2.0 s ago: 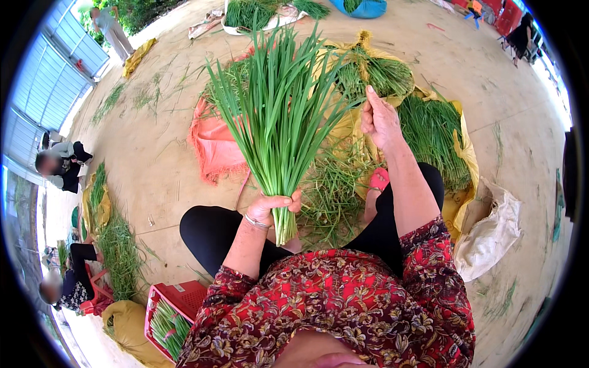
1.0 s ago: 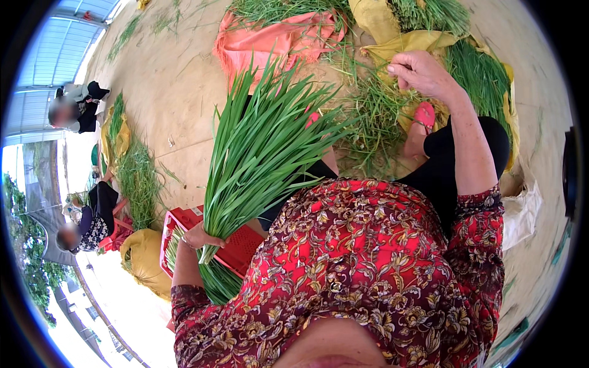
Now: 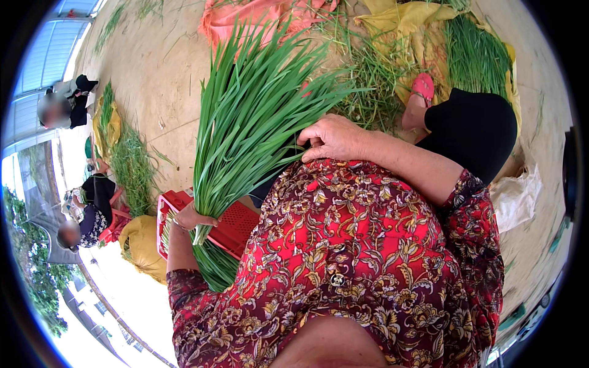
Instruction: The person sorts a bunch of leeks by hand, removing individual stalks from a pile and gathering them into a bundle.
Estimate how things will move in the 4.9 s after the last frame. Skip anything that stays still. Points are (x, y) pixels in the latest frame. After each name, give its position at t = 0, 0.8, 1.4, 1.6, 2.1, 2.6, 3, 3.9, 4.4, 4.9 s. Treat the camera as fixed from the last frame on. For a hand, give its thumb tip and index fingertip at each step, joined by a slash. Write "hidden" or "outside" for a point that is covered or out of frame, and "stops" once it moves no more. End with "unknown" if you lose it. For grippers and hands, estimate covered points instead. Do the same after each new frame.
bunch of green leeks: (241, 133) (249, 131) (259, 125) (260, 125) (263, 125) (263, 130) (247, 124) (247, 119) stops
left hand: (217, 226)/(220, 208) (224, 221)/(226, 206) (225, 221)/(227, 205) (226, 220)/(228, 201) (227, 219)/(230, 198) (228, 219)/(231, 202) (211, 218)/(212, 200) (183, 180)/(186, 156) stops
right hand: (306, 161)/(306, 145) (344, 68)/(348, 80) (315, 4)/(315, 9) (318, 3)/(314, 6) outside outside (396, 40)/(397, 42) (406, 29)/(404, 30) (406, 22)/(405, 22) (345, 29)/(336, 31)

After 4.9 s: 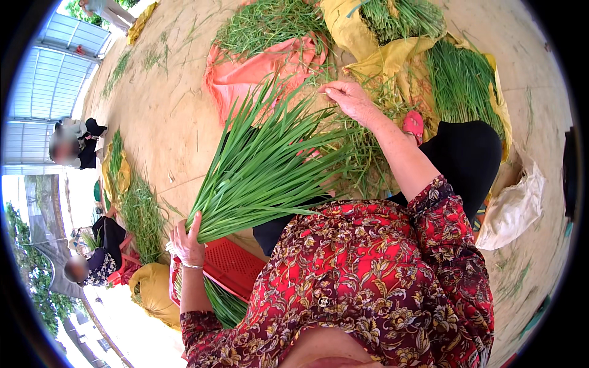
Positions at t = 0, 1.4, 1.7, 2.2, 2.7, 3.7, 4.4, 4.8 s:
left hand: (197, 232)/(198, 212) (204, 230)/(203, 211) (204, 231)/(204, 211) (205, 230)/(205, 211) stops
right hand: (327, 90)/(320, 92) (317, 79)/(309, 76) (315, 70)/(310, 67) (306, 70)/(305, 73) (323, 62)/(316, 63) (293, 67)/(294, 65) (291, 67)/(288, 66) (292, 65)/(293, 66)

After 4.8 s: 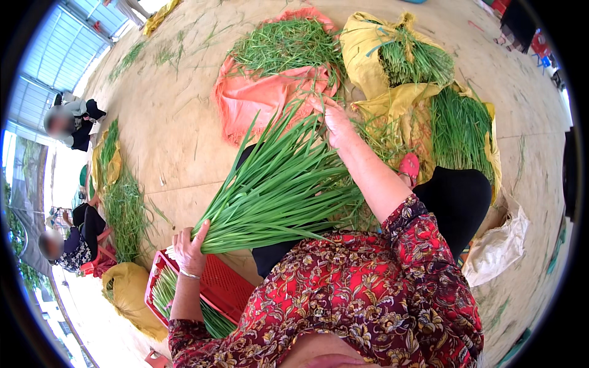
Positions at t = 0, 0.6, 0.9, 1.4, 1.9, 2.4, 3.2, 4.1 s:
bunch of green leeks: (263, 198) (264, 196) (264, 196) (260, 198) (190, 147) (178, 161) (219, 184) (228, 179)
left hand: (202, 239)/(207, 221) (205, 239)/(208, 220) (204, 239)/(208, 220) (203, 242)/(208, 221) (150, 204)/(130, 183) (203, 167)/(203, 165) (251, 201)/(249, 201) (270, 199)/(270, 199)
right hand: (311, 96)/(311, 97) (316, 90)/(311, 90) (320, 91)/(314, 88) (321, 88)/(316, 87) (356, 132)/(357, 125) (364, 211)/(365, 209) (368, 215)/(369, 214) (428, 152)/(429, 154)

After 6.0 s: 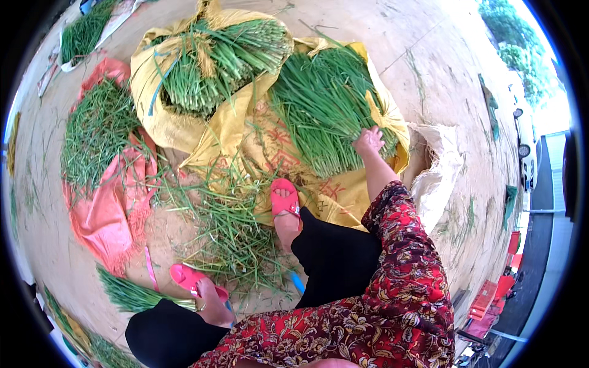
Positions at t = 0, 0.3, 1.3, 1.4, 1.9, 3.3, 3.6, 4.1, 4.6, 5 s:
bunch of green leeks: hidden hidden hidden hidden hidden (415, 58) (431, 36) (130, 190) (156, 241) (154, 248)
left hand: (206, 283)/(210, 285) (214, 290)/(200, 282) (212, 286)/(205, 280) (212, 287)/(207, 281) (213, 288)/(210, 283) (155, 279)/(155, 274) (102, 252)/(99, 233) (150, 251)/(178, 196) (137, 231)/(152, 216) (139, 238)/(145, 225)
right hand: (358, 143)/(369, 132) (360, 138)/(363, 133) (339, 147)/(352, 142) (350, 141)/(353, 143) (331, 156)/(334, 155) (413, 105)/(412, 103) (429, 94)/(425, 94) (227, 246)/(225, 225) (214, 268)/(209, 250) (208, 272)/(194, 248)

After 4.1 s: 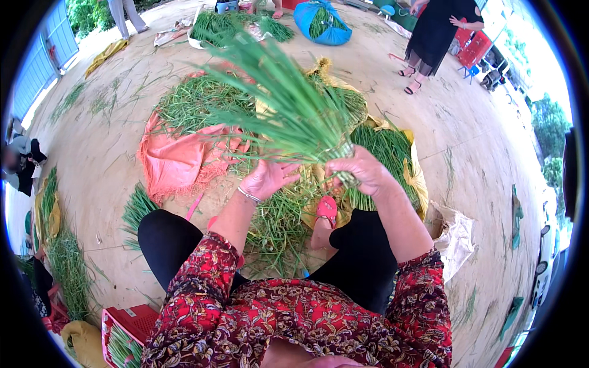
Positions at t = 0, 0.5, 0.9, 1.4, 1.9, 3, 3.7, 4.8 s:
bunch of green leeks: (294, 110) (234, 180) (227, 186) (161, 169) (246, 130) (314, 147) (245, 188) (230, 182)
left hand: (259, 160)/(289, 148) (222, 167)/(237, 167) (219, 173)/(227, 170) (160, 158)/(162, 156) (258, 180)/(247, 166) (243, 175)/(244, 179) (240, 180)/(258, 171) (236, 199)/(246, 188)
right hand: (329, 164)/(328, 160) (270, 221)/(272, 208) (261, 223)/(258, 203) (267, 199)/(267, 202) (250, 176)/(255, 156) (290, 152)/(298, 148) (269, 239)/(243, 229) (306, 135)/(303, 139)

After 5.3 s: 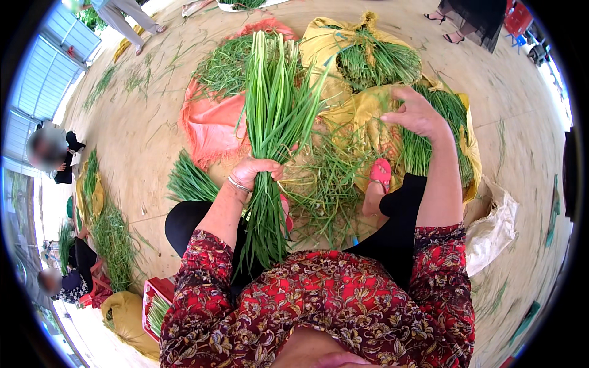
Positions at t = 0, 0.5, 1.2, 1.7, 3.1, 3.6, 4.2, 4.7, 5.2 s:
bunch of green leeks: (271, 149) (297, 153) (299, 155) (301, 153) (294, 147) (292, 148) (293, 148) (282, 144) (293, 147)
left hand: (277, 166)/(292, 147) (290, 187)/(298, 161) (292, 185)/(297, 161) (295, 184)/(298, 153) (295, 177)/(295, 154) (290, 177)/(289, 148) (291, 178)/(291, 148) (285, 173)/(283, 146) (295, 176)/(296, 155)
right hand: (386, 104)/(389, 85) (354, 115)/(351, 112) (356, 94)/(359, 88) (355, 97)/(355, 101) (356, 92)/(357, 84) (377, 81)/(373, 76) (341, 105)/(350, 91) (388, 66)/(381, 65) (329, 110)/(335, 119)

